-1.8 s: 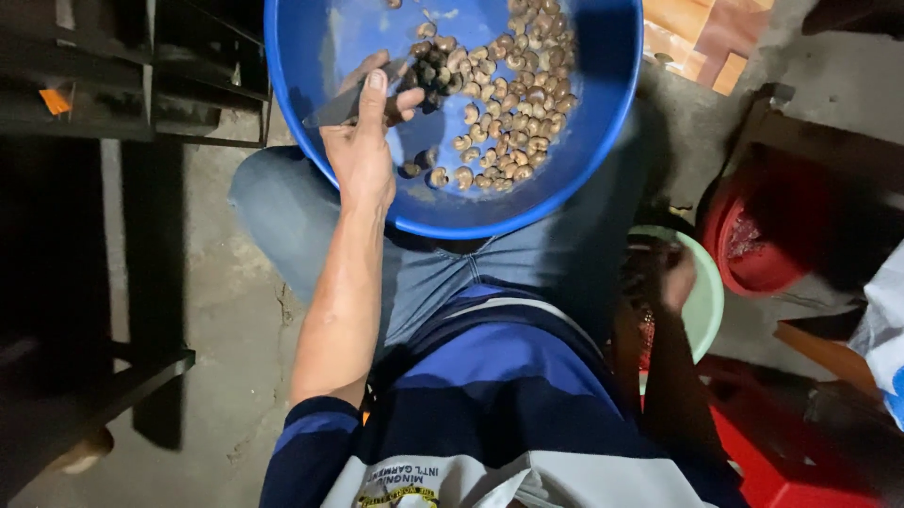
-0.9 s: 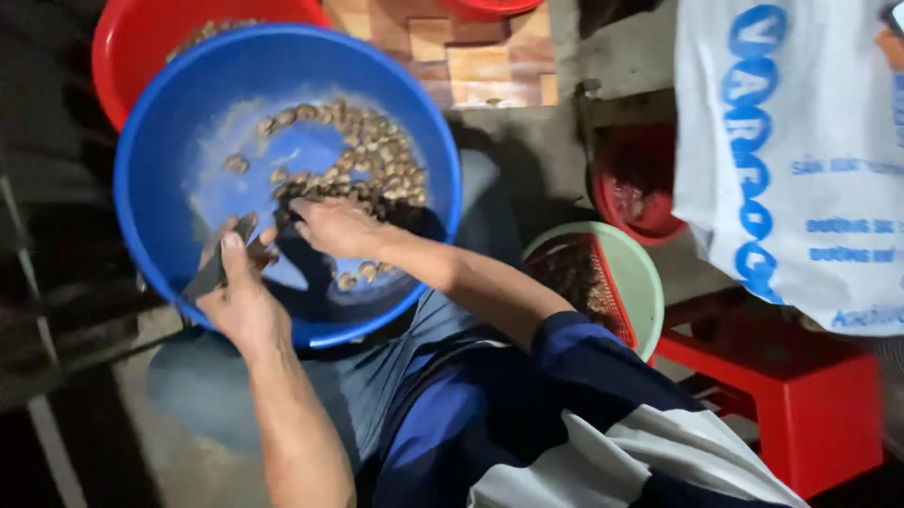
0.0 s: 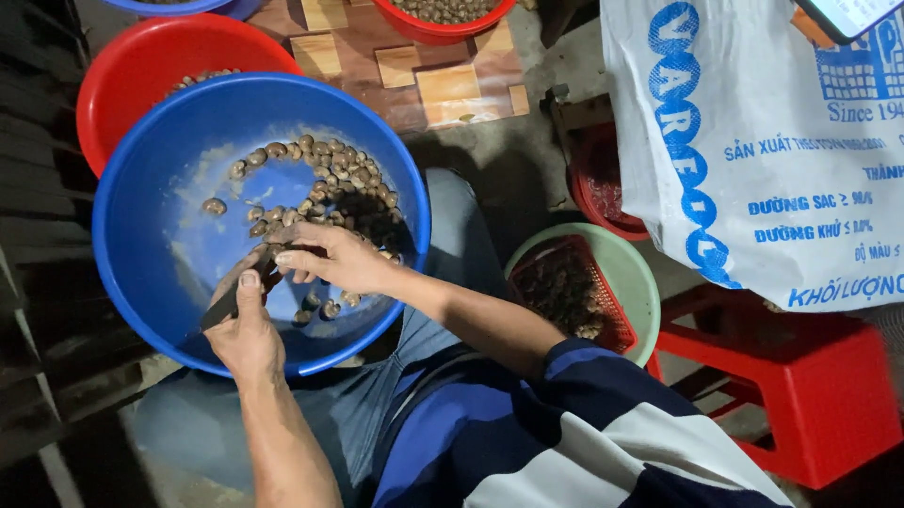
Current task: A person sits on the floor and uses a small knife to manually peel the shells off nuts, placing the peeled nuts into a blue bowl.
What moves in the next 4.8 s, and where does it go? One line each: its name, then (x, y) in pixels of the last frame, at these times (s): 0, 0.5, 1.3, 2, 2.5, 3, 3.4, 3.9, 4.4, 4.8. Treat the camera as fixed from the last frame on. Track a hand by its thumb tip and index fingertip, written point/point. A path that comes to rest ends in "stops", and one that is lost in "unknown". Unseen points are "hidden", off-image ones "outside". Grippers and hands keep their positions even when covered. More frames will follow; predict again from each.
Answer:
small dark knife: (236, 294) (232, 300) (230, 298) (238, 297) (231, 301) (228, 302) (224, 299) (211, 296) (195, 305) (171, 322)
left hand: (244, 277)/(250, 260) (245, 277)/(248, 259) (242, 277)/(246, 260) (249, 277)/(254, 261) (245, 279)/(248, 264) (246, 278)/(249, 260) (233, 282)/(238, 261) (220, 280)/(226, 258) (196, 284)/(199, 265) (173, 301)/(173, 280)
right hand: (293, 256)/(271, 239) (291, 252)/(270, 237) (296, 252)/(271, 235) (294, 258)/(279, 233) (295, 260)/(285, 238) (292, 257)/(283, 242) (311, 254)/(297, 237) (545, 243)/(549, 236) (534, 216)/(553, 200) (315, 223)/(296, 194)

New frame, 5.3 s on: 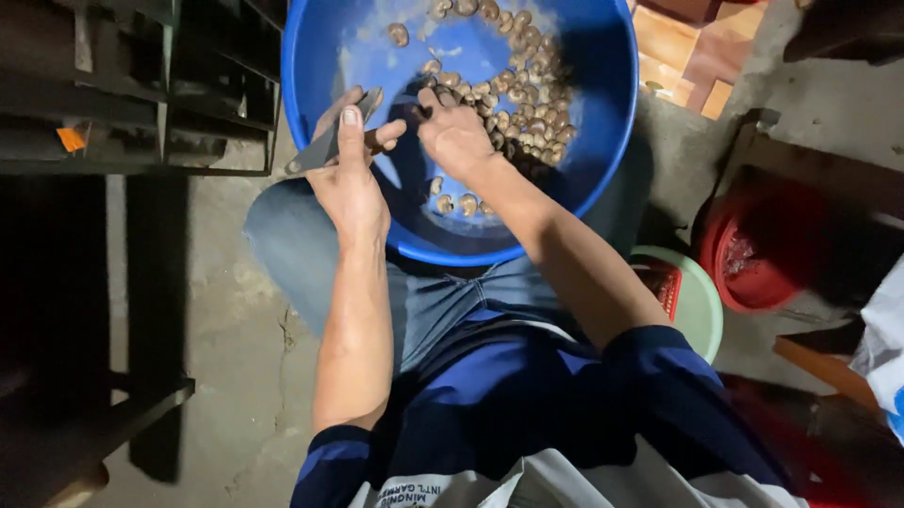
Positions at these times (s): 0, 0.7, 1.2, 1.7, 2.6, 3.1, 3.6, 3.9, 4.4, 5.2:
small dark knife: (332, 135) (390, 133) (379, 146) (389, 134) (408, 148) (402, 148) (404, 152) (407, 154) (402, 152) (409, 156)
brown cashew nut: hidden hidden hidden hidden (459, 130) (468, 137) (468, 134) (475, 135) (479, 137) (470, 142)
left hand: (351, 117)/(357, 96) (405, 117)/(415, 110) (412, 139)/(415, 131) (411, 118)/(417, 102) (433, 134)/(438, 126) (426, 141)/(430, 131) (428, 142)/(435, 131) (433, 142)/(441, 131) (425, 142)/(431, 131) (435, 146)/(441, 135)
right hand: (429, 130)/(427, 122) (455, 166)/(459, 157) (457, 159)/(459, 164) (454, 149)/(451, 132) (460, 143)/(463, 101) (467, 155)/(479, 87) (472, 150)/(482, 95) (481, 151)/(481, 112) (488, 146)/(483, 124) (478, 149)/(482, 99)

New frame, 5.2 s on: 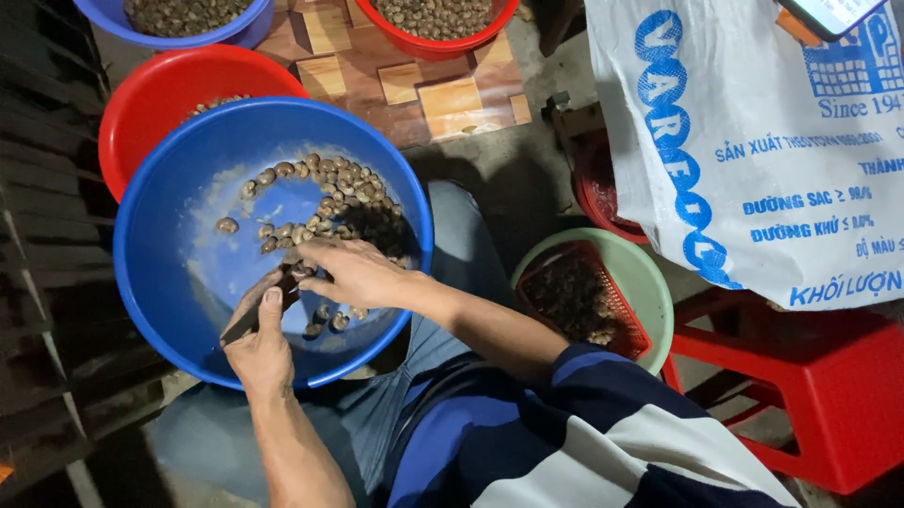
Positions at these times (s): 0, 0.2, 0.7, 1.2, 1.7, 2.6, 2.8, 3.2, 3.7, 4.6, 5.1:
small dark knife: (254, 313) (254, 312) (257, 314) (257, 306) (253, 305) (211, 316) (210, 318) (191, 331) (205, 320) (246, 305) (252, 301)
left hand: (269, 293)/(274, 281) (270, 293)/(275, 282) (275, 289)/(280, 279) (270, 285)/(278, 268) (268, 284)/(276, 264) (214, 299)/(221, 279) (211, 301)/(218, 281) (194, 310)/(192, 292) (211, 299)/(204, 283) (261, 282)/(258, 270) (265, 282)/(265, 271)
right hand: (306, 273)/(289, 236) (306, 271)/(286, 236) (310, 281)/(296, 249) (295, 285)/(305, 268) (298, 274)/(289, 256) (539, 246)/(537, 241) (555, 288)/(549, 264) (446, 202)/(438, 186) (305, 257)/(298, 252) (299, 265)/(282, 253) (299, 269)/(288, 254)

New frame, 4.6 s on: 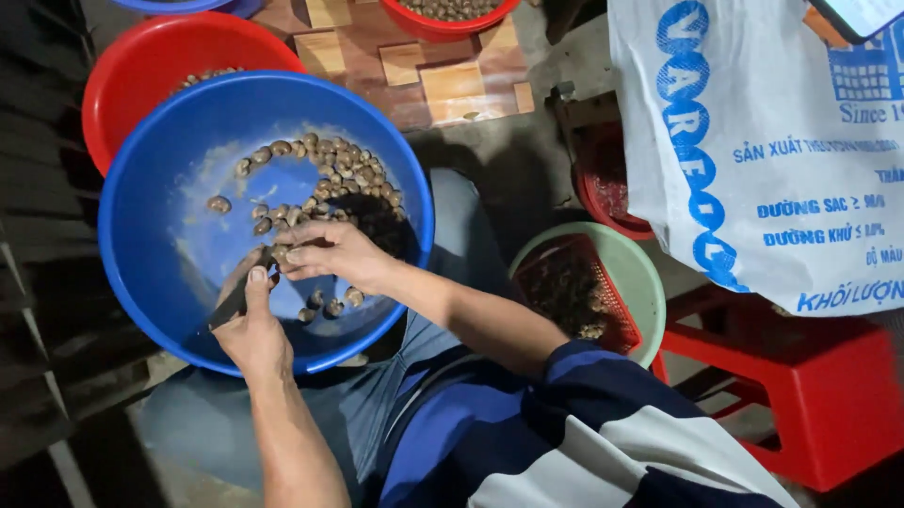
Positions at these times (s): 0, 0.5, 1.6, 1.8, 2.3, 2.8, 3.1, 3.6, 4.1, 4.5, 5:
brown cashew nut: (281, 255) (281, 256) (295, 250) (300, 246) (298, 244) hidden hidden hidden hidden hidden hidden
left hand: (257, 270)/(253, 258) (261, 270)/(261, 259) (269, 271)/(272, 259) (271, 269)/(274, 250) (259, 272)/(260, 253) (249, 273)/(248, 257) (250, 275)/(249, 260) (236, 270)/(244, 255) (244, 263)/(254, 249) (247, 263)/(254, 248) (258, 268)/(269, 251)
right hand: (296, 254)/(279, 241) (296, 258)/(285, 242) (304, 257)/(302, 240) (307, 250)/(303, 247) (309, 246)/(305, 250) (562, 223)/(558, 229) (559, 261)/(570, 261) (323, 230)/(310, 213) (302, 236)/(314, 246) (290, 247)/(283, 234) (287, 248)/(292, 238)

